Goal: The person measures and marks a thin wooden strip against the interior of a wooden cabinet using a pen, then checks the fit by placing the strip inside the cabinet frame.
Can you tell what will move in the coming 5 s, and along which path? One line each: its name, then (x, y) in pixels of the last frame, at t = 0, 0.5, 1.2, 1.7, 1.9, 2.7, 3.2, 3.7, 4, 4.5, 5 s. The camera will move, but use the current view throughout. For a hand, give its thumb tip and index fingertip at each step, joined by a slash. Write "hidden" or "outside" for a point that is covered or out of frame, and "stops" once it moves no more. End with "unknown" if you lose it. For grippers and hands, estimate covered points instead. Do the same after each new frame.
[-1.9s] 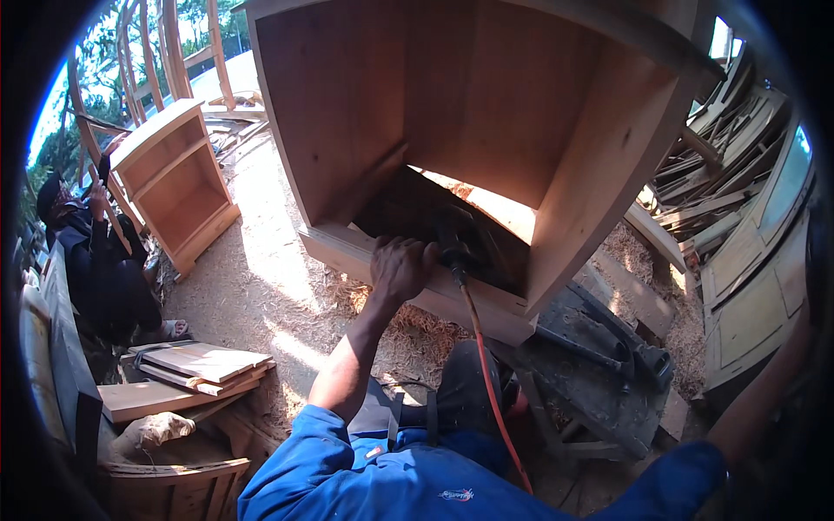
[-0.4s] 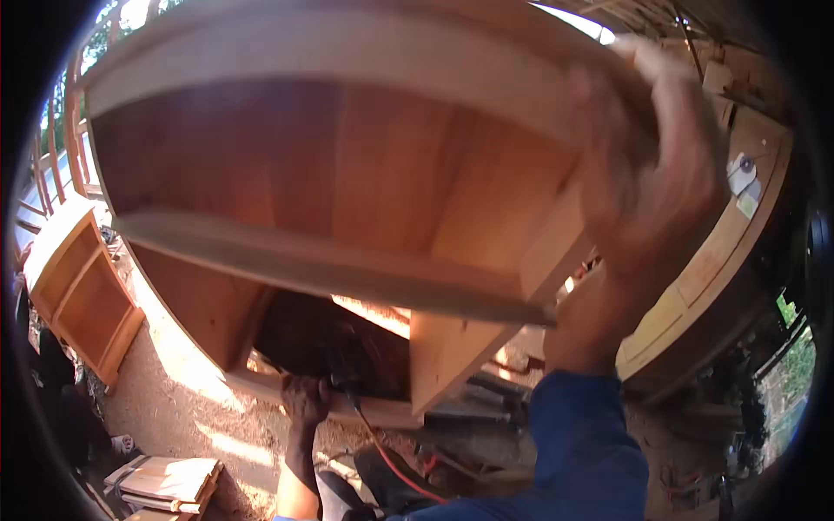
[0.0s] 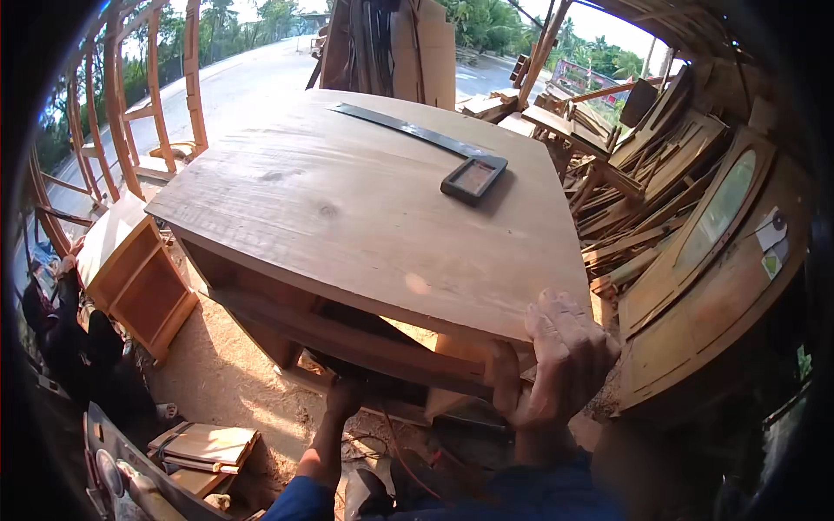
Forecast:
metal try square with black handle: (443, 146) (447, 125) (462, 377) (461, 495) (371, 487) (278, 381) (286, 346) stops
left hand: (361, 390)/(362, 382) (355, 411)/(352, 393) (298, 359)/(280, 351) (258, 362)/(256, 349) (260, 388)/(256, 364) (263, 371)/(261, 362) (273, 347)/(265, 339) stops
right hand: (495, 341)/(536, 313) (508, 183)/(470, 158) unknown

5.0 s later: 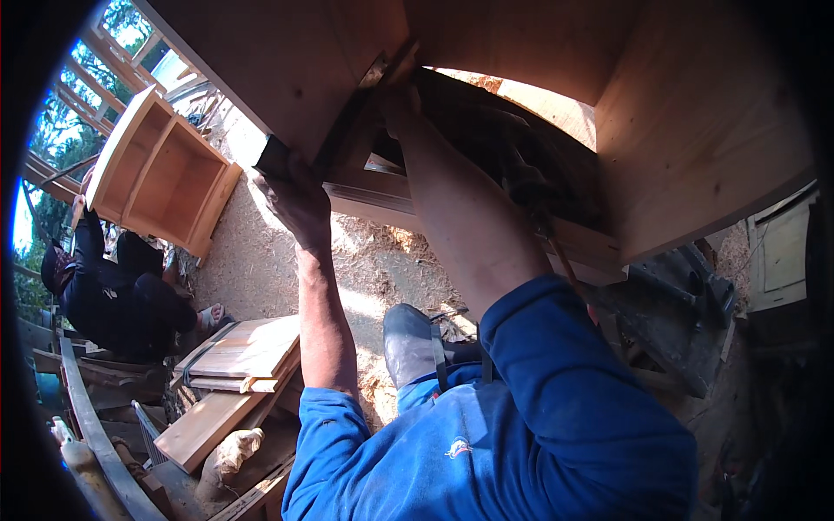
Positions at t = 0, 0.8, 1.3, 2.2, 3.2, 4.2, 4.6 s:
left hand: (300, 161)/(277, 145) (299, 155)/(281, 141) (297, 154)/(276, 147) (301, 152)/(268, 153) stops
right hand: (380, 86)/(376, 91) (379, 73)/(383, 78) (370, 80)/(377, 88) (369, 86)/(374, 89) (361, 81)/(364, 89) (365, 85)/(373, 88) (361, 90)/(373, 88)

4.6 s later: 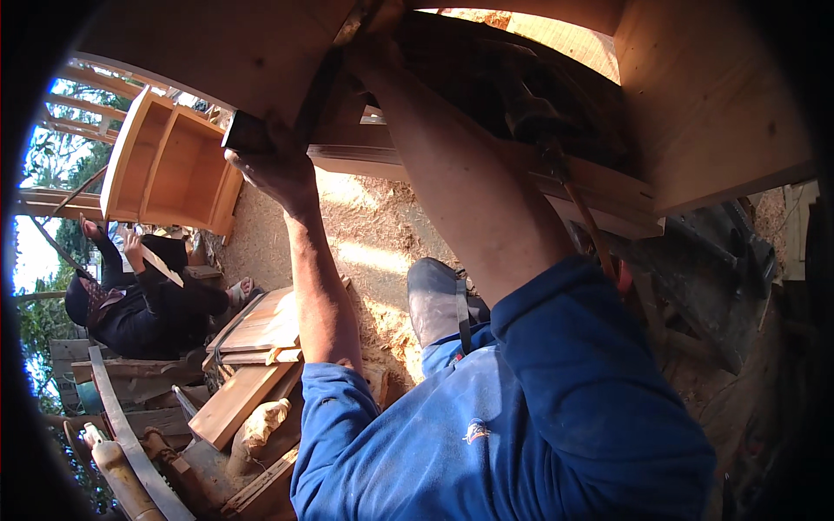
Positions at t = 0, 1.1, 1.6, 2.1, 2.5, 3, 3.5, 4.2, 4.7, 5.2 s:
metal try square with black handle: (306, 120) (305, 120) (306, 119) (307, 115) (304, 120) (309, 111) (311, 109) (314, 106) stops
pneumatic nail gun with orange hose: (525, 102) (525, 102) (525, 102) (525, 102) (525, 102) (523, 103) (521, 105) outside (448, 24) (432, 26)
left hand: (286, 114)/(248, 130) (284, 118)/(245, 131) (287, 117)/(247, 130) (293, 114)/(248, 127) (292, 117)/(247, 130) (283, 114)/(246, 128) (294, 115)/(260, 119) (295, 115)/(259, 122) (285, 119)/(270, 107) (291, 122)/(264, 120)
right hand: (349, 43)/(364, 39) (345, 35)/(360, 34) (344, 37)/(360, 35) (342, 36)/(359, 36) (339, 35)/(355, 36) (348, 4)/(367, 2) (467, 102)/(476, 76) outside outside outside

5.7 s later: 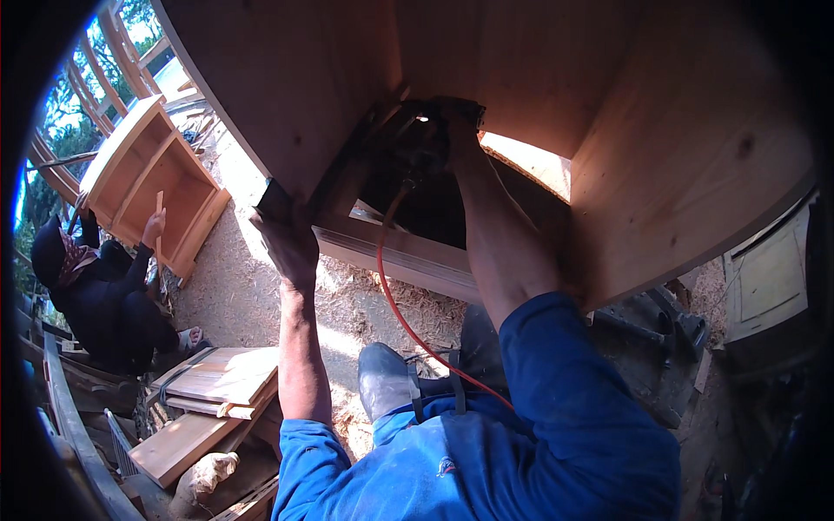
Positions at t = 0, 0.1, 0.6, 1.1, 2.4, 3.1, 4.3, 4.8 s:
pneumatic nail gun with orange hose: (421, 141) (424, 144) (398, 186) (390, 191) (388, 194) (388, 193) (401, 168) (405, 169)
right hand: (444, 108)/(434, 107) (443, 108)/(433, 109) (427, 153)/(414, 158) (419, 156)/(408, 159) (415, 160)/(404, 163) (415, 156)/(402, 160) (422, 133)/(411, 135) (424, 135)/(412, 137)

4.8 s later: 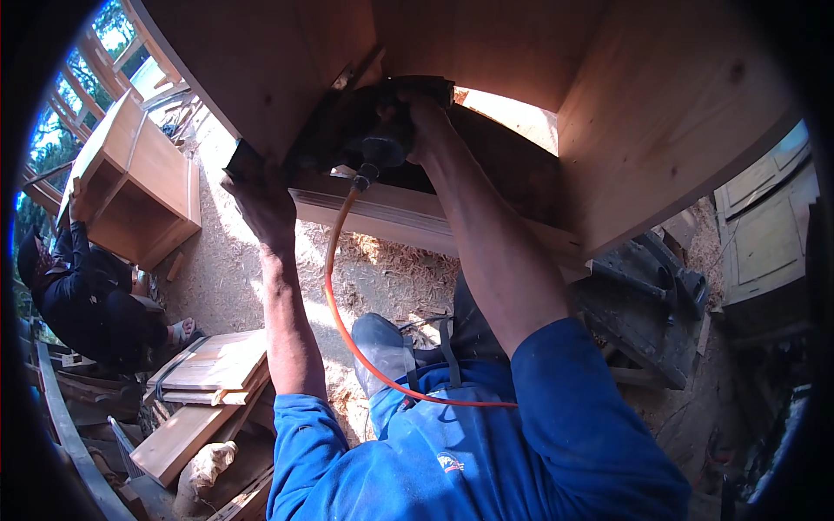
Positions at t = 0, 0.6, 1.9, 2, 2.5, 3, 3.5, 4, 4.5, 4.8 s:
metal try square with black handle: (289, 150) (297, 147) (290, 157) (286, 163) (296, 155) (292, 158) (295, 154) (282, 158) (225, 207) (178, 291)
pneumatic nail gun with orange hose: (384, 128) (412, 77) (402, 97) (395, 89) (404, 82) (400, 84) (412, 86) (365, 179) (362, 190) (365, 188)
left hand: (273, 160)/(241, 160) (281, 156)/(255, 150) (274, 163)/(243, 164) (262, 169)/(236, 174) (274, 163)/(247, 165) (271, 164)/(245, 166) (280, 151)/(252, 150) (278, 168)/(262, 162) (180, 279)/(176, 246) (183, 412)/(150, 394)
right hand: (402, 91)/(390, 95) (439, 50)/(428, 48) (410, 69)/(399, 69) (412, 63)/(401, 63) (423, 53)/(415, 51) (420, 56)/(414, 56) (429, 59)/(421, 55) (386, 129)/(366, 146) (392, 139)/(385, 146) (389, 131)/(365, 153)

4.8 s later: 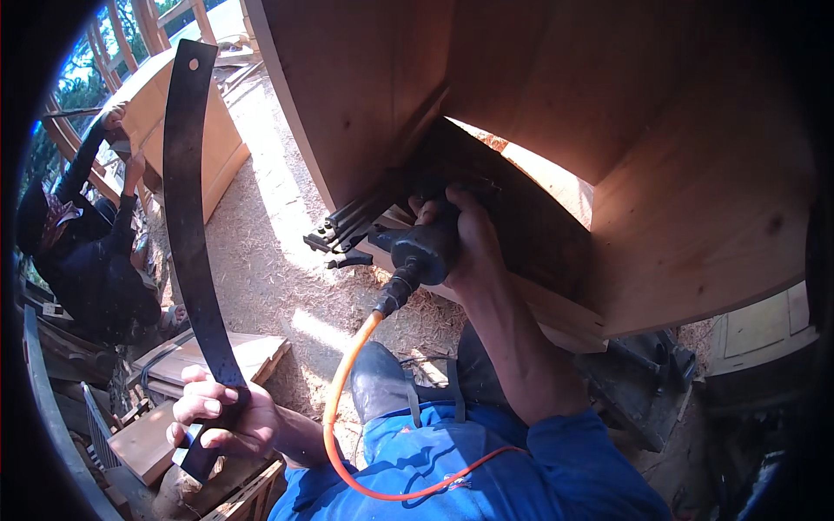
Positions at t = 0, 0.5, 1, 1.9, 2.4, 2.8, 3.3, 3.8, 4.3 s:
metal try square with black handle: (202, 306) (278, 243) (247, 256) (390, 324) (384, 330) (390, 321) stops
pneumatic nail gun with orange hose: (417, 237) (415, 231) (397, 231) (622, 474) (662, 412) (665, 404) (675, 385) hidden hidden
left hand: (209, 447)/(168, 421) (294, 232)/(285, 207) (264, 243)/(264, 221) (399, 326)/(382, 316) (423, 335)/(410, 328) (427, 347)/(417, 334) (430, 324)/(426, 318) (448, 352)/(443, 346) (499, 400)/(497, 386)
right hand: (451, 184)/(419, 198) (446, 185)/(416, 199) (434, 184)/(426, 190) (606, 497)/(641, 444) (654, 437)/(679, 410) (662, 432)/(685, 400) (629, 400)/(644, 376) (468, 288)/(470, 251) (437, 234)/(442, 189)

